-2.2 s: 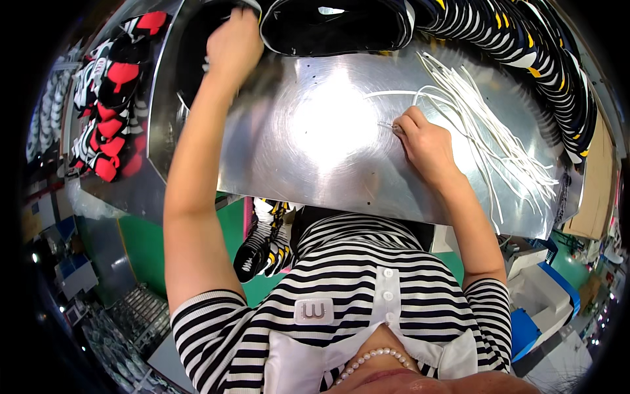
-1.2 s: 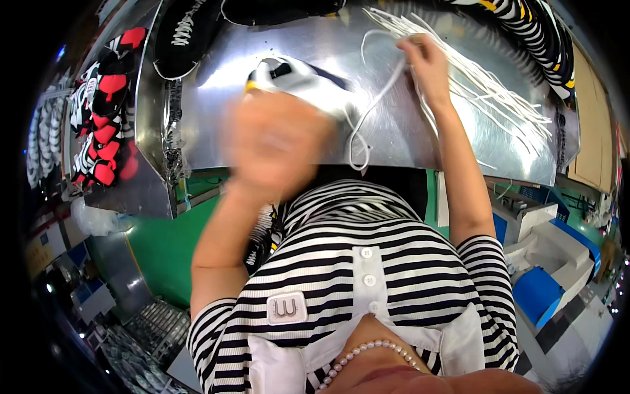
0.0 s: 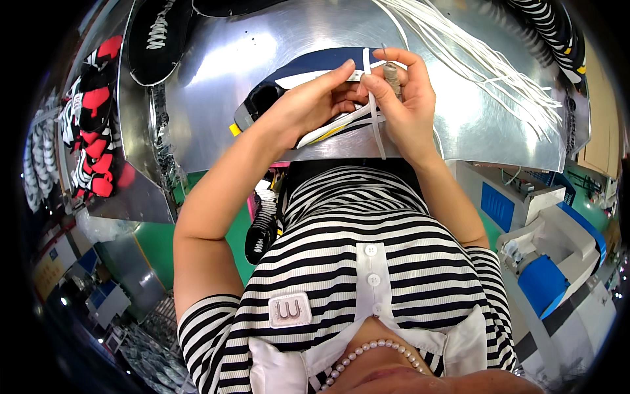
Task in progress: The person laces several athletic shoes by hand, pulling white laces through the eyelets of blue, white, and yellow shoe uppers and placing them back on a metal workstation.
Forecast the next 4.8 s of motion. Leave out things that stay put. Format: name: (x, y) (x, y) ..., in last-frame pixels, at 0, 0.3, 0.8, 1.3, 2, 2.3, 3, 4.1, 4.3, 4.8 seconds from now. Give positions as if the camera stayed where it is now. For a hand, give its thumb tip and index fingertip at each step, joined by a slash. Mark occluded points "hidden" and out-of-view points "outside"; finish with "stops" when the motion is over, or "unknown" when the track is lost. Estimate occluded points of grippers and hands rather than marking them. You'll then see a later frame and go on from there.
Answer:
navy, white and yellow shoe upper: (310, 84) (324, 81) (315, 96) (304, 127) (320, 89) (309, 97) (312, 89) (311, 88) (312, 89) (320, 90)
white shoelace: (372, 98) (374, 116) (371, 119) (358, 124) (350, 120) (345, 124) (358, 112) (355, 90) (351, 81) (351, 74)
lacing hook tool with wrapped handle: (392, 77) (390, 100) (378, 109) (371, 111) (454, 42) (433, 76) (377, 121) (363, 53) (362, 68) (360, 105)
white shoelace: (406, 44) (406, 44) (406, 44) (406, 44) (461, 100) stops
left hand: (346, 64)/(368, 87) (350, 78)/(361, 86) (351, 103)/(356, 98) (353, 128)/(352, 112) (315, 85)/(344, 96) (323, 70)/(325, 90) (331, 114)/(323, 98) (337, 96)/(329, 91) (337, 92)/(326, 87) (337, 110)/(336, 91)
right hand: (365, 79)/(377, 56) (365, 101)/(382, 89) (373, 114)/(384, 105) (372, 115)/(379, 111) (449, 49)/(446, 45) (394, 85)/(412, 71) (362, 115)/(370, 119) (341, 59)/(345, 52) (369, 95)/(372, 92) (362, 108)/(369, 103)

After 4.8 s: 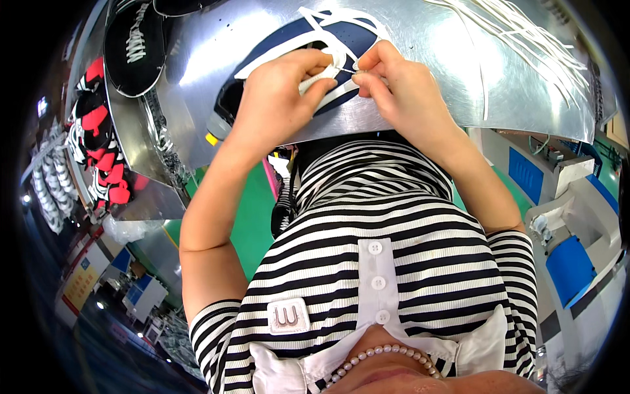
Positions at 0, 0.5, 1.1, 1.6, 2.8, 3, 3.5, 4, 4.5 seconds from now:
navy, white and yellow shoe upper: (305, 64) (307, 74) (310, 78) (310, 82) (306, 173) (307, 160) (308, 75) (568, 51) hidden
white shoelace: (340, 39) (324, 57) (331, 67) (335, 66) (314, 283) (309, 264) (401, 177) (597, 111) hidden
lacing hook tool with wrapped handle: (356, 73) hidden hidden (355, 90) hidden hidden hidden hidden hidden
left hand: (330, 82)/(326, 62) (322, 92)/(321, 70) (325, 103)/(323, 82) (325, 110)/(324, 87) (314, 202)/(333, 197) (309, 189)/(321, 197) (306, 118)/(308, 117) (397, 67)/(453, 62) (249, 54)/(248, 24)
right hand: (358, 76)/(367, 69) (346, 86)/(355, 69) (338, 95)/(352, 84) (352, 97)/(360, 82) (397, 165)/(396, 140) (402, 176)/(398, 150) (434, 142)/(434, 120) unknown

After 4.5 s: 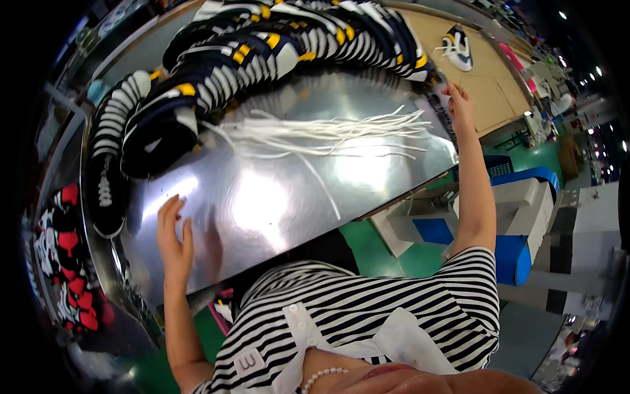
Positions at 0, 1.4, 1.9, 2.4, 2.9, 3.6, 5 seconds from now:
navy, white and yellow shoe upper: (159, 143) (193, 254) (200, 237) (200, 230) (203, 236) (204, 226) (210, 228)
white shoelace: hidden (311, 277) (220, 232) (229, 239) (227, 245) (227, 246) (230, 213)
lacing hook tool with wrapped handle: hidden hidden (224, 209) (233, 222) (227, 230) (255, 189) (232, 193)
left hand: (182, 220)/(179, 200) (194, 259)/(192, 252) (184, 216)/(216, 220) (203, 227)/(213, 221) (211, 235)/(218, 230) (201, 220)/(210, 222) (223, 231)/(218, 222)
right hand: (448, 84)/(445, 86) (292, 231)/(291, 231) (209, 217)/(210, 219) (220, 231)/(222, 233) (231, 233)/(232, 228) (241, 210)/(247, 184) (218, 208)/(220, 199)

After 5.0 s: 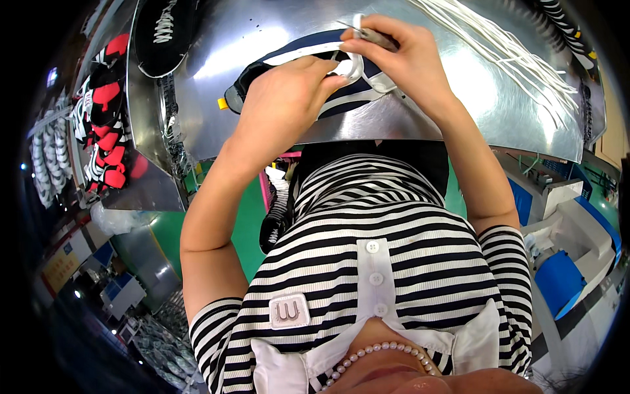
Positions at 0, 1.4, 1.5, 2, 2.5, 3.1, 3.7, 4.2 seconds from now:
navy, white and yellow shoe upper: (315, 74) (307, 74) (327, 90) (320, 77) (302, 54) (312, 58) (356, 69) (372, 60)
white shoelace: (358, 61) (354, 65) (394, 111) (383, 84) (366, 123) (355, 101) (280, 58) (381, 80)
lacing hook tool with wrapped handle: (374, 37) hidden hidden hidden (458, 51) (427, 55) (476, 75) (489, 66)
left hand: (340, 80)/(332, 68) (323, 109)/(341, 96) (331, 126)/(352, 116) (328, 117)/(350, 108) (329, 84)/(347, 70) (329, 65)/(325, 64) (147, 89)/(146, 88) (354, 51)/(357, 45)
right hand: (346, 48)/(350, 39) (428, 91)/(430, 77) (452, 52)/(443, 39) (434, 43)/(419, 33) (422, 67)/(435, 59) (386, 57)/(418, 63) (440, 75)/(463, 82) (457, 61)/(461, 63)

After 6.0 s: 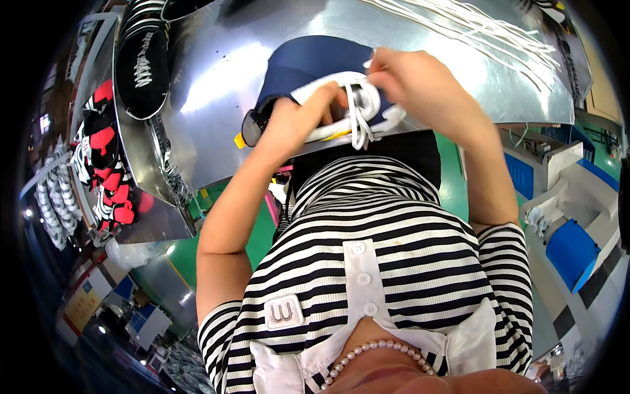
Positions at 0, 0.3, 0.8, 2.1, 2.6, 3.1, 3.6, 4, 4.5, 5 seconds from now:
navy, white and yellow shoe upper: (325, 91) (315, 90) (315, 96) (323, 100) (316, 104) (307, 118) (315, 114) (311, 113) (319, 103) (319, 99)
white shoelace: (357, 113) (352, 107) (255, 92) (354, 109) (344, 126) (342, 119) (347, 114) (336, 117) (349, 107) (348, 102)
lacing hook tool with wrapped handle: hidden (348, 47) (352, 39) (379, 125) (355, 100) (342, 83) (356, 97) (371, 92) (389, 86) (380, 121)
left hand: (335, 91)/(342, 105) (340, 87)/(333, 74) (104, 209)/(102, 203) (342, 126)/(324, 107) (347, 143)/(333, 127) (326, 107)/(300, 86) (325, 108)/(307, 85) (318, 107)/(306, 87) (322, 94)/(305, 67) (336, 127)/(326, 108)
right hand: (373, 72)/(378, 73) (350, 52)/(351, 45) (349, 46)/(356, 39) (367, 122)/(375, 112) (347, 99)/(338, 87) (320, 93)/(315, 82) (353, 103)/(361, 96) (343, 106)/(347, 99) (379, 91)/(387, 79) (363, 126)/(375, 121)

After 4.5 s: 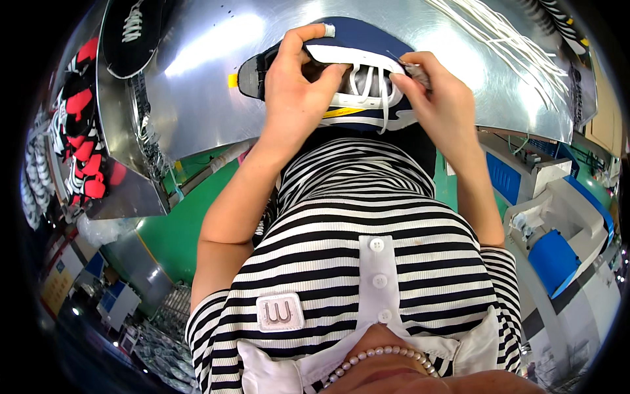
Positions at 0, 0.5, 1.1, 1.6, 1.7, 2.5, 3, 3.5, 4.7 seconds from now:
navy, white and yellow shoe upper: (335, 74) (337, 69) (336, 43) (350, 30) (352, 29) (364, 35) (348, 48) (357, 49) (350, 57)
white shoelace: (369, 84) (366, 79) (386, 51) (393, 34) (396, 34) (402, 97) (400, 46) (407, 49) (398, 79)
lacing hook tool with wrapped handle: (413, 71) (395, 105) (421, 78) (445, 127) (469, 89) (413, 155) (437, 51) (418, 83) (477, 93)
left hand: (343, 65)/(327, 33) (351, 103)/(344, 81) (368, 76)/(360, 62) (372, 64)/(365, 49) (373, 65)/(371, 51) (380, 71)/(383, 52) (384, 79)/(365, 57) (388, 75)/(370, 55) (377, 98)/(369, 87)
right hand: (402, 74)/(411, 63) (378, 106)/(389, 103) (392, 73)/(399, 69) (403, 125)/(404, 113) (428, 80)/(425, 71) (388, 158)/(385, 157) (408, 48)/(408, 41) (420, 85)/(423, 81) (453, 91)/(458, 77)

